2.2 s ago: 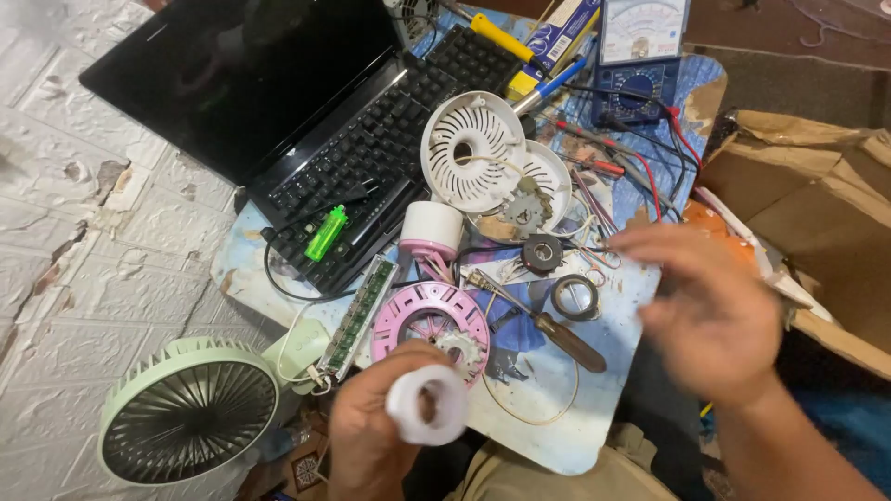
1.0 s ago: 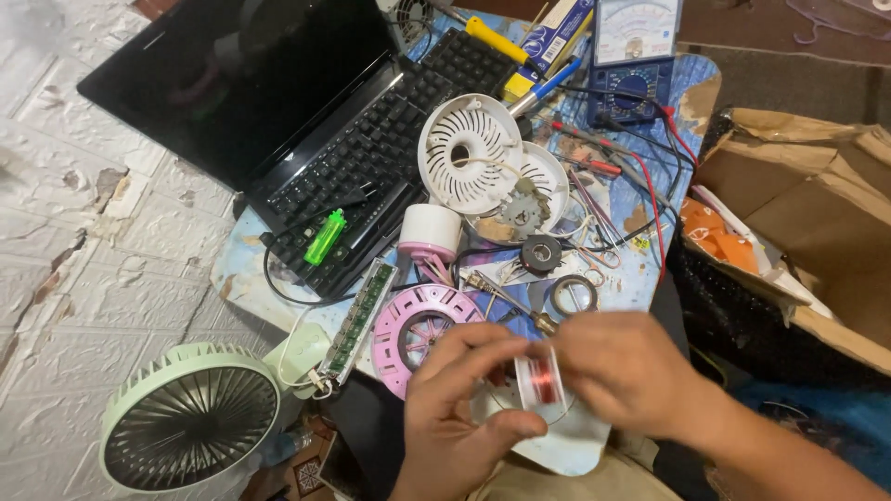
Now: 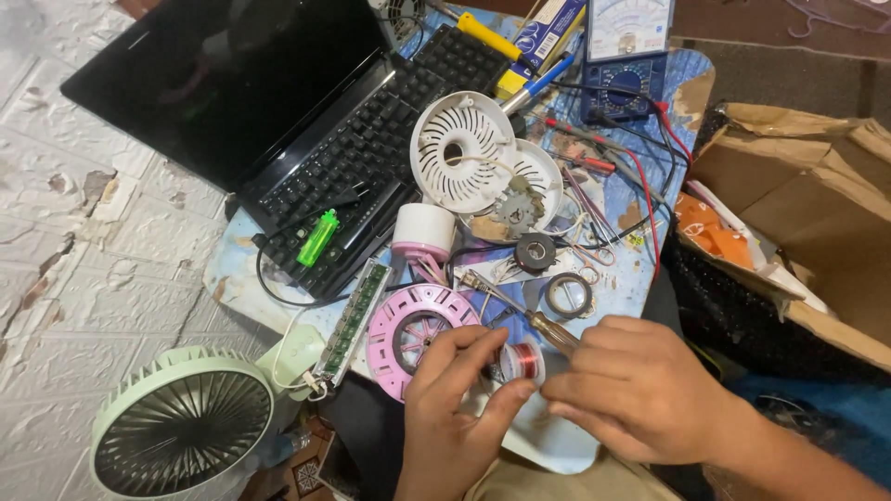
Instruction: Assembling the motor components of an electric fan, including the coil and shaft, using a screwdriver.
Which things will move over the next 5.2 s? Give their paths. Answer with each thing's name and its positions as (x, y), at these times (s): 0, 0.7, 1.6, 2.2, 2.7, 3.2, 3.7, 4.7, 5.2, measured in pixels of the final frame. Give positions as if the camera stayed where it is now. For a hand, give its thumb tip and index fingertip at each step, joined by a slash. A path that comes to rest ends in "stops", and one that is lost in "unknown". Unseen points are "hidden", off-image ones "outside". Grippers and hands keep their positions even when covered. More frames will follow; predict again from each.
white spool of copper wire: (521, 365) (550, 466) (516, 439) (405, 368) (402, 494) outside (300, 485) (273, 478) (282, 468)
left hand: (527, 380)/(502, 332) (535, 473)/(559, 423) (488, 461)/(517, 397) (361, 399)/(400, 320) (414, 500)/(398, 460) outside/(377, 477) (318, 487)/(306, 435) outside/(282, 430) outside/(291, 425)
right hand: (550, 409)/(546, 391) (598, 388)/(557, 350) (542, 240)/(528, 217) (538, 228)/(531, 217) (538, 217)/(536, 203) (552, 301)/(537, 241) (616, 225)/(599, 226) unknown

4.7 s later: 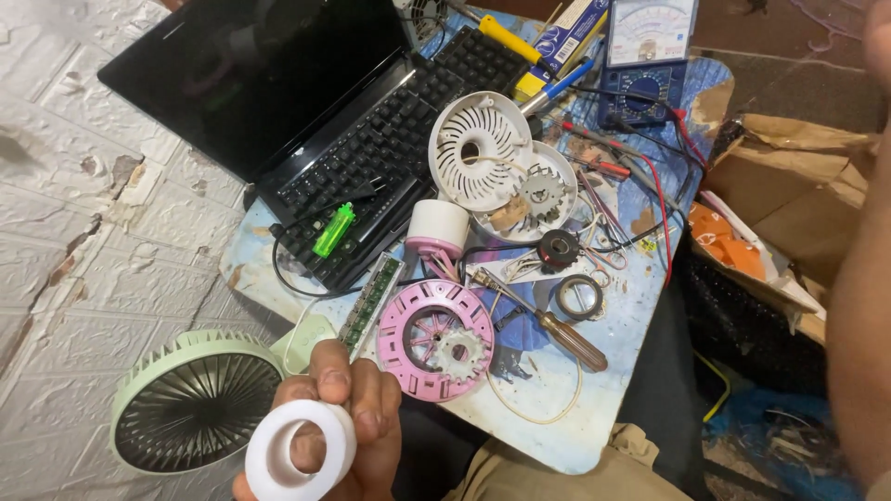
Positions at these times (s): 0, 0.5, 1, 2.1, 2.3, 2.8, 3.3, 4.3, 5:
white spool of copper wire: (301, 451) (310, 442) (297, 426) (256, 418) (261, 421) (264, 415) (269, 411) (272, 399) (269, 411)
left hand: (247, 479)/(310, 406) (255, 475)/(319, 401) (248, 448)/(307, 402) (275, 423)/(263, 376) (274, 423)/(271, 397) (277, 417)/(271, 376) (244, 426)/(282, 391) (216, 432)/(283, 357) (213, 434)/(280, 379)

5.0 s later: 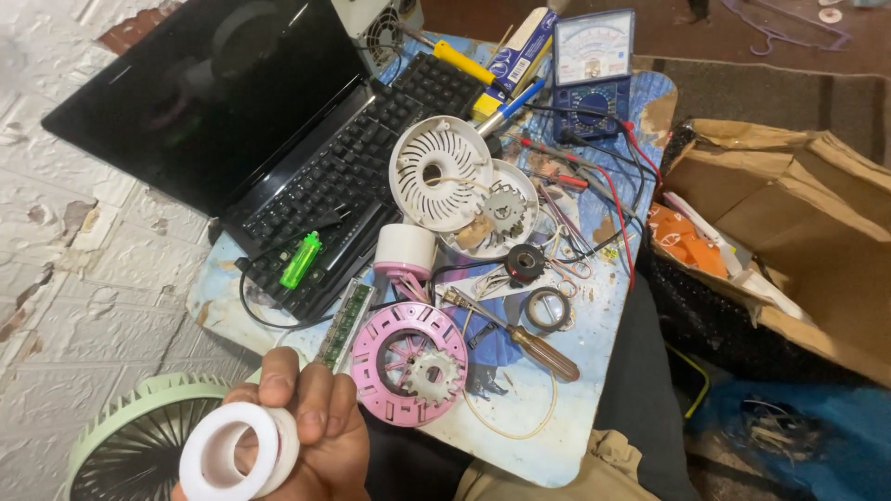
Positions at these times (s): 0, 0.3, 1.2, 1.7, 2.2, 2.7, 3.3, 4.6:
white spool of copper wire: (238, 454) (231, 465) (250, 453) (257, 446) (252, 446) (243, 470) (223, 489) hidden
black bobbin with copper coil: (525, 263) (525, 263) (525, 263) (525, 263) (525, 263) (525, 263) (516, 266) (505, 278)
brown-handled screwdriver: (528, 341) (528, 341) (528, 341) (498, 317) (533, 352) (507, 248) (553, 244) (552, 281)
left hand: (179, 484)/(248, 418) (246, 461)/(238, 419) (189, 496)/(264, 434) (196, 484)/(274, 445) (197, 477)/(264, 406) outside/(260, 443) outside/(223, 443) (468, 355)/(470, 335)

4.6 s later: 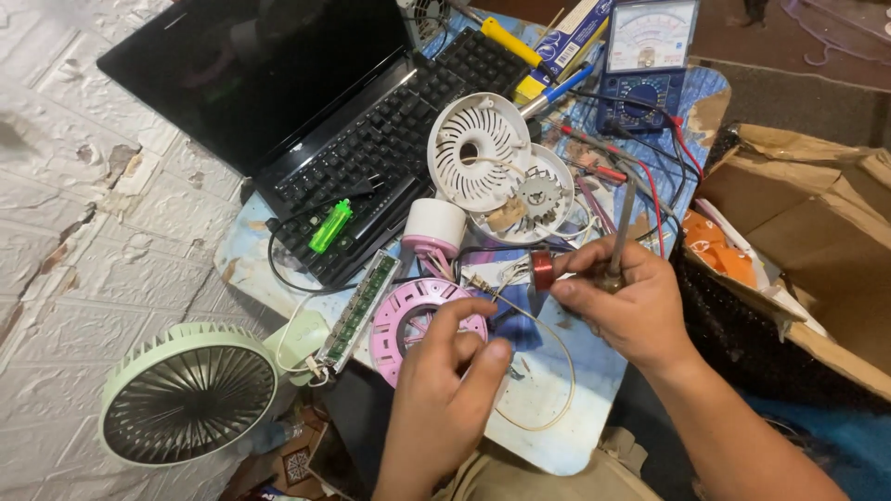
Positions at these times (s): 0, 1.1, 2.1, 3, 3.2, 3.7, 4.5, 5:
white spool of copper wire: hidden hidden hidden (467, 362) (450, 365) (363, 281) (230, 220) (303, 290)
black bobbin with copper coil: (542, 270) (514, 300) (509, 295) (531, 312) (536, 312) (545, 324) (525, 326) (560, 292)
brown-handled screwdriver: (613, 273) (629, 327) (608, 341) (597, 330) (594, 321) (594, 324) (570, 326) (605, 295)
left hand: (499, 343)/(500, 323) (509, 318)/(509, 309) (503, 315)/(499, 304) (489, 337)/(493, 334) (430, 326)/(457, 321) (274, 251)/(365, 236) (127, 177)/(229, 173) (223, 296)/(287, 256)
right hand: (556, 290)/(574, 275) (625, 346)/(618, 315) (600, 358)/(586, 326) (572, 344)/(577, 318) (577, 337)/(583, 313) (585, 335)/(589, 320) (570, 331)/(570, 324) (594, 313)/(603, 302)

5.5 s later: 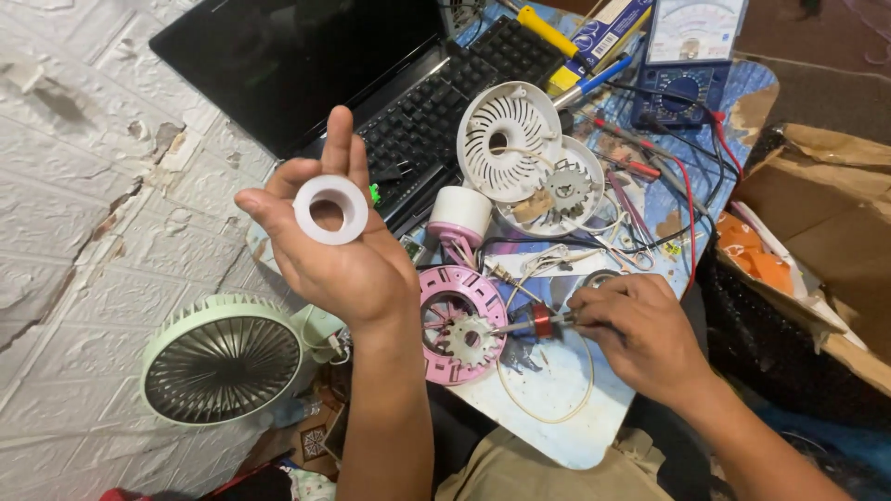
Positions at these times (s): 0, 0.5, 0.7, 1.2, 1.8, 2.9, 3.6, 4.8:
white spool of copper wire: (330, 210) (372, 230) (413, 233) (392, 239) (392, 251) (363, 469) (483, 472) (523, 398)
brown-handled screwdriver: (572, 317) (578, 316) (586, 310) stops
left hand: (243, 206)/(320, 173) (301, 220)/(368, 192) (350, 219)/(411, 198) (325, 224)/(391, 203) (327, 234)/(394, 219) (228, 463)/(396, 455) (423, 434)/(520, 450) (494, 376)/(550, 371)
right hand: (582, 325)/(584, 326) (573, 328)/(579, 308) (574, 329)/(583, 288) (582, 334)/(589, 279) (651, 334)/(650, 271) (528, 389)/(498, 298) (733, 450)/(643, 308) (563, 334)/(552, 334)

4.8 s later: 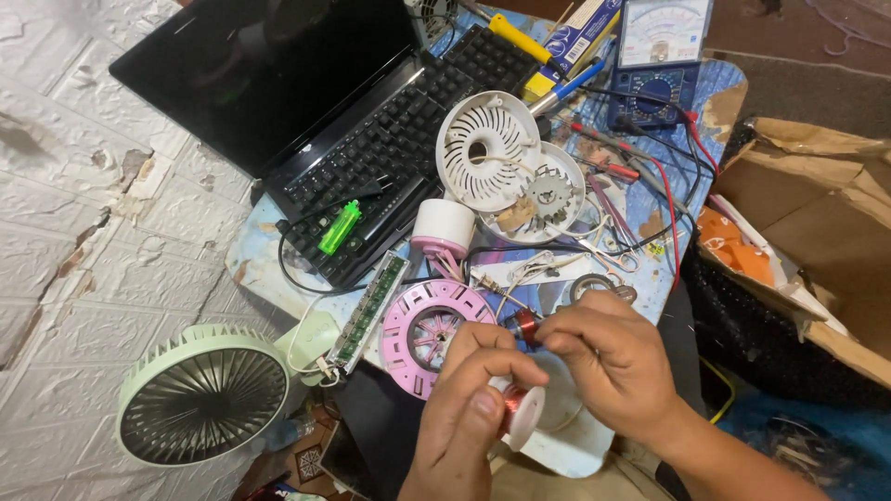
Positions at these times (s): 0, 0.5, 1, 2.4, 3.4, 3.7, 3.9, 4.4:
white spool of copper wire: (517, 413) (537, 405) (505, 379) (505, 488) (463, 338) (530, 411) (548, 467) (502, 461)
left hand: (486, 394)/(542, 382) (538, 439)/(542, 357) (520, 413)/(508, 357) (472, 468)/(485, 426) (479, 371)/(441, 322) (535, 435)/(519, 385) (552, 484)/(541, 436) (499, 488)/(482, 424)
right hand: (553, 342)/(542, 341) (559, 327)/(549, 327) (560, 439)/(547, 431) (511, 438)/(471, 433) (529, 405)/(506, 399) (559, 446)/(545, 447) (557, 442)/(536, 435) (533, 481)/(553, 476)

